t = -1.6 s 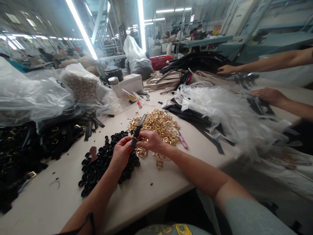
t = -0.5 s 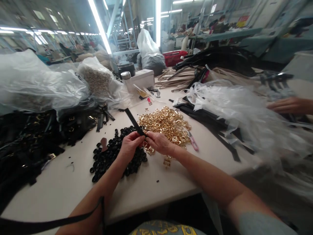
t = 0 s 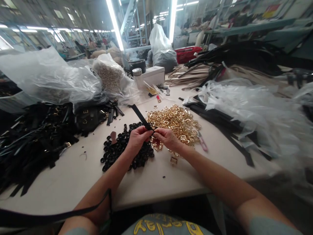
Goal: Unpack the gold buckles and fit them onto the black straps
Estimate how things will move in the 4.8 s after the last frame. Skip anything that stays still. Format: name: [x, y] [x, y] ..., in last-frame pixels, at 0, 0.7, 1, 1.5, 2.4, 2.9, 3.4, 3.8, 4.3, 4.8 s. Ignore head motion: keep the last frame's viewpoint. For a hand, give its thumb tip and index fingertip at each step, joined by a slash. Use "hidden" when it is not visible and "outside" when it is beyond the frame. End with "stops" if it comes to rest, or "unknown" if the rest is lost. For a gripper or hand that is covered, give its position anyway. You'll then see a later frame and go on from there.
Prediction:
short black strap: [142, 118] [157, 111] [156, 111] [156, 109] [155, 111] [155, 112] [157, 113] [156, 113] [159, 111] [160, 109]
left hand: [155, 132]/[151, 133] [144, 134]/[142, 134] [149, 135]/[148, 135] [148, 132]/[147, 133] [153, 144]/[152, 146] [162, 150]/[163, 152] [115, 136]/[116, 136] [70, 149]/[72, 147] [123, 124]/[124, 122] [151, 117]/[152, 115]
right hand: [151, 135]/[152, 139] [163, 122]/[164, 126] [162, 122]/[163, 126] [162, 122]/[163, 126] [160, 125]/[163, 129] [163, 125]/[164, 129] [161, 124]/[163, 128] [161, 124]/[163, 127] [164, 122]/[165, 126] [165, 121]/[165, 125]

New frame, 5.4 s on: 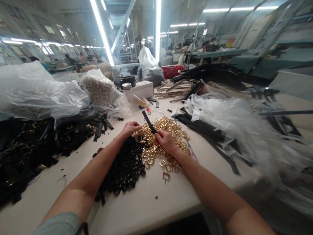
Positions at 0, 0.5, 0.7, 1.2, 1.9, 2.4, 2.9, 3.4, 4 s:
short black strap: [149, 123] [149, 122] [149, 122] [148, 123] [149, 123] [141, 125] [133, 134] [140, 130] [139, 128]
small black keeper loop: hidden hidden hidden hidden hidden [125, 148] [129, 149] [121, 150] [130, 158]
left hand: [142, 127]/[139, 129] [147, 127]/[144, 128] [146, 129]/[144, 130] [140, 129]/[139, 130] [104, 133]/[106, 132] [127, 148]/[126, 144] [130, 147]/[127, 144] [120, 151]/[122, 150] [135, 161]/[135, 162]
right hand: [154, 134]/[155, 138] [154, 134]/[155, 138] [154, 134]/[155, 138] [153, 134]/[155, 138] [153, 134]/[154, 138] [148, 140]/[150, 143] [142, 147]/[146, 151] [146, 143]/[149, 148] [146, 143]/[148, 147]

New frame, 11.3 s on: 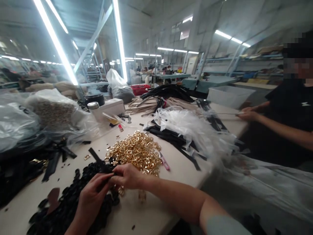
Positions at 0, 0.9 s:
short black strap: [101, 163] [90, 176]
left hand: [114, 179]/[114, 175] [109, 176]/[107, 171]

